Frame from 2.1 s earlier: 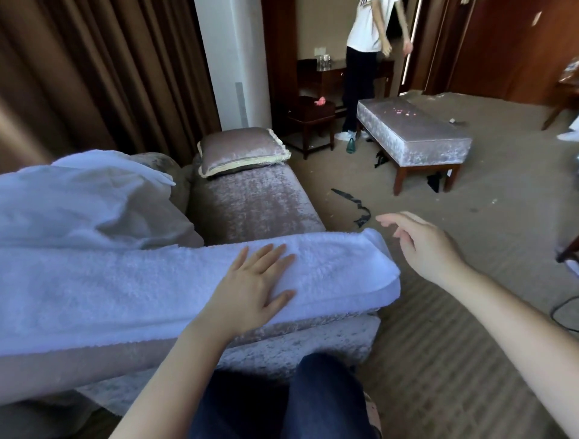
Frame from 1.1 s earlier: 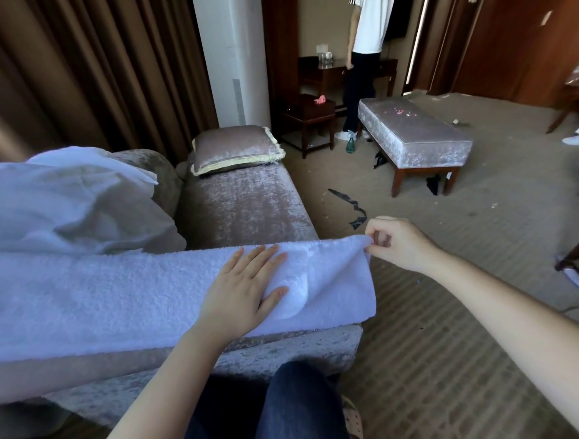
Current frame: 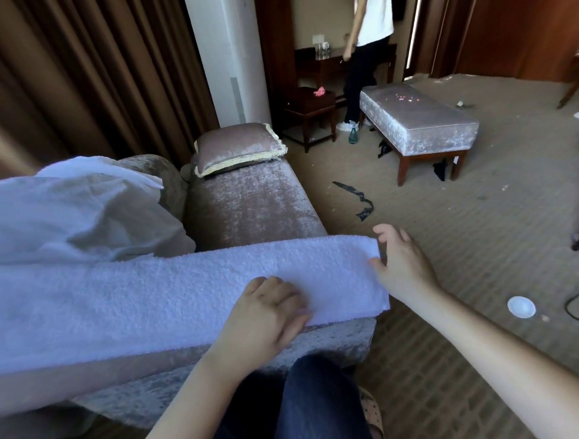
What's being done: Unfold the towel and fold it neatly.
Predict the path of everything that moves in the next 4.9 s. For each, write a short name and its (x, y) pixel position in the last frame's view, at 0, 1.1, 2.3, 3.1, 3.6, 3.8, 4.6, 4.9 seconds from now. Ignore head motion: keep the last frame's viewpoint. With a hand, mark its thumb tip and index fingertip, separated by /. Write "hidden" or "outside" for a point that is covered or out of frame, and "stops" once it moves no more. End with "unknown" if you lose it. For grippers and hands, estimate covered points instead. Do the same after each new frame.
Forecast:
white towel with purple flower: (167, 299) (149, 301) (118, 309) (97, 303) (83, 311) (96, 307) (128, 301) (127, 302)
left hand: (304, 306)/(298, 304) (251, 268)/(239, 254) (134, 232)/(135, 253) (113, 255)/(103, 282) (169, 265)/(170, 246) (183, 289)/(176, 262) outside outside
right hand: (372, 256)/(375, 230) (365, 265)/(361, 264) (249, 316)/(243, 269) (273, 303)/(237, 275) (210, 258)/(219, 239) (218, 265)/(236, 243) (88, 305)/(109, 285) (90, 305)/(109, 285)

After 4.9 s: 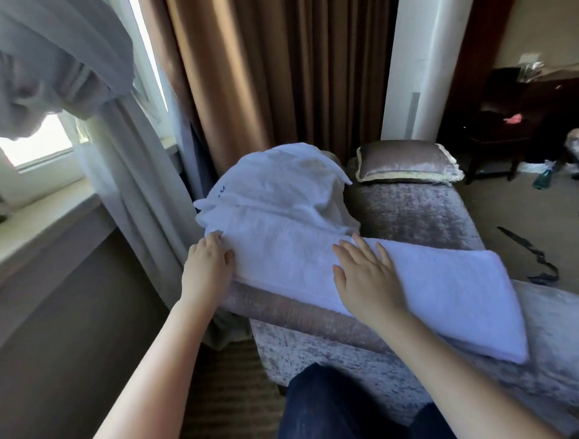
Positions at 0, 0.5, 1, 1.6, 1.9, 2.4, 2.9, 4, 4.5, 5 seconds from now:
white towel with purple flower: (357, 276) (359, 271) (424, 288) (435, 289) (435, 288) (428, 287) (427, 286) (451, 292) (445, 289) (447, 289)
left hand: (228, 253)/(219, 239) (242, 231)/(229, 235) (468, 194)/(428, 210) (423, 288)/(407, 264) (426, 293)/(410, 262) (347, 252)/(345, 260) (351, 253)/(347, 264) (442, 279)/(422, 252) (513, 353)/(513, 331) (531, 349)/(516, 335)
right hand: (338, 266)/(341, 255) (338, 258)/(337, 230) (456, 197)/(428, 183) (526, 269)/(507, 264) (498, 247)/(503, 242) (517, 295)/(518, 291) (516, 293)/(517, 301) (525, 272)/(551, 295) (536, 268)/(528, 257) (539, 263)/(519, 253)

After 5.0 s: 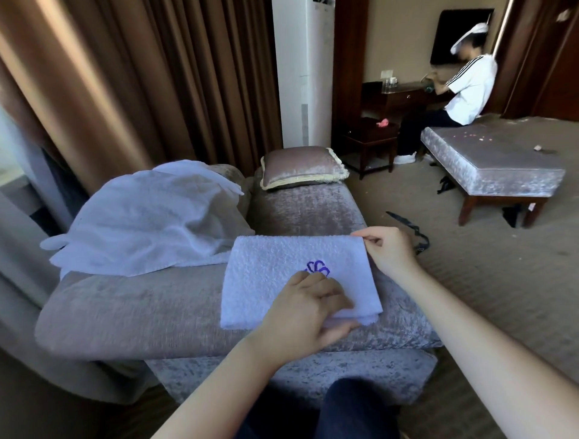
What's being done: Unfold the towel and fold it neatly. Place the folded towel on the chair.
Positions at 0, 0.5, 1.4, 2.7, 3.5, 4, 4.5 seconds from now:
white towel with purple flower: (300, 279) (298, 281) (301, 290) outside hidden hidden hidden
left hand: (350, 314)/(344, 305) (283, 267)/(277, 251) (242, 286)/(232, 302) (545, 438)/(526, 413) unknown
right hand: (366, 240)/(354, 235) (312, 259)/(322, 241) (354, 287)/(369, 304) outside unknown

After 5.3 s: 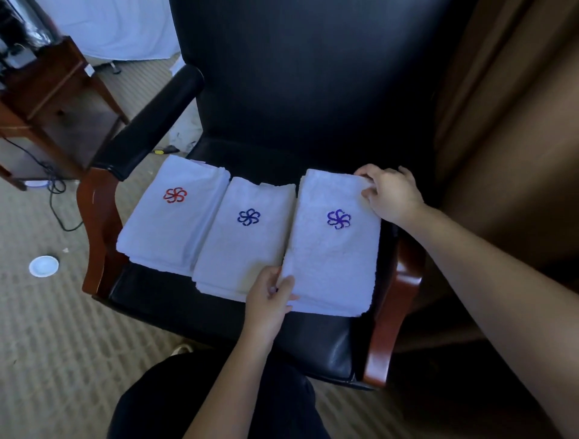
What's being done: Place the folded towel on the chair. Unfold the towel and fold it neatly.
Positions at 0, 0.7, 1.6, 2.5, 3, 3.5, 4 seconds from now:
left hand: (289, 278)/(290, 277) (293, 286)/(291, 289) (267, 301)/(263, 291) outside outside unknown
right hand: (368, 189)/(358, 174) (365, 193)/(360, 199) (355, 240)/(351, 223) outside outside outside unknown

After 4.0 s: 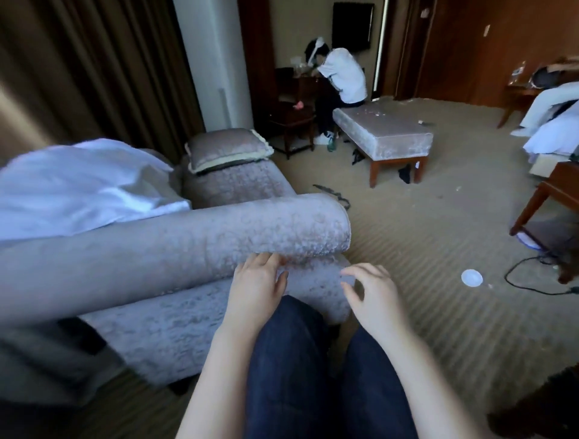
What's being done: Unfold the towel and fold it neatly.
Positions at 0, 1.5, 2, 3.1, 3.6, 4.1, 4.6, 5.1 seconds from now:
white towel with dark blue flower: hidden (68, 194) (72, 193) (135, 199) (161, 130) (156, 75) (169, 196) (187, 231)
left hand: (281, 275)/(280, 268) (95, 210)/(99, 214) (65, 234)/(64, 227) outside outside outside outside (72, 169)/(48, 140)
right hand: (345, 287)/(342, 277) (122, 215)/(129, 211) (133, 207)/(146, 208) (238, 158)/(228, 162) (258, 66)/(242, 62) outside (271, 63)/(260, 59) (253, 131)/(243, 127)

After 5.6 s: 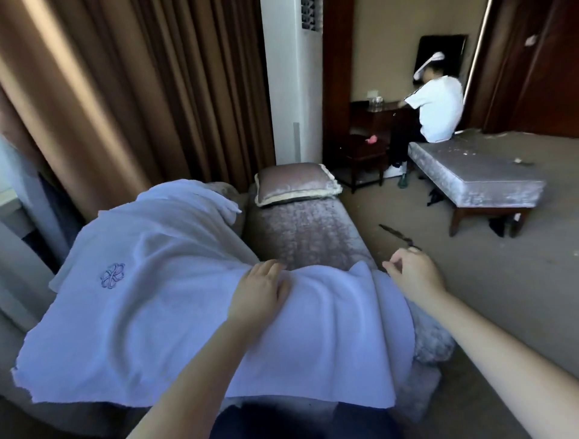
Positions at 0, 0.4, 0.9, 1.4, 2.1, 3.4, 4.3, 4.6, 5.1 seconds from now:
white towel with dark blue flower: (213, 321) (211, 323) (229, 317) (251, 311) (263, 320) (233, 321) (242, 347) (242, 361) (250, 328)
left hand: (285, 281)/(280, 276) (280, 280)/(275, 280) (282, 280)/(276, 280) (277, 247)/(279, 243) (290, 263)/(284, 265) (296, 384)/(314, 356) (237, 412)/(238, 401) outside (241, 309)/(235, 310)
right hand: (387, 265)/(392, 271) (387, 279)/(396, 289) (441, 288)/(448, 294) (360, 220)/(358, 222) (351, 234)/(349, 234) (419, 371)/(414, 355) (500, 409)/(470, 385) outside/(479, 434) (491, 341)/(488, 350)

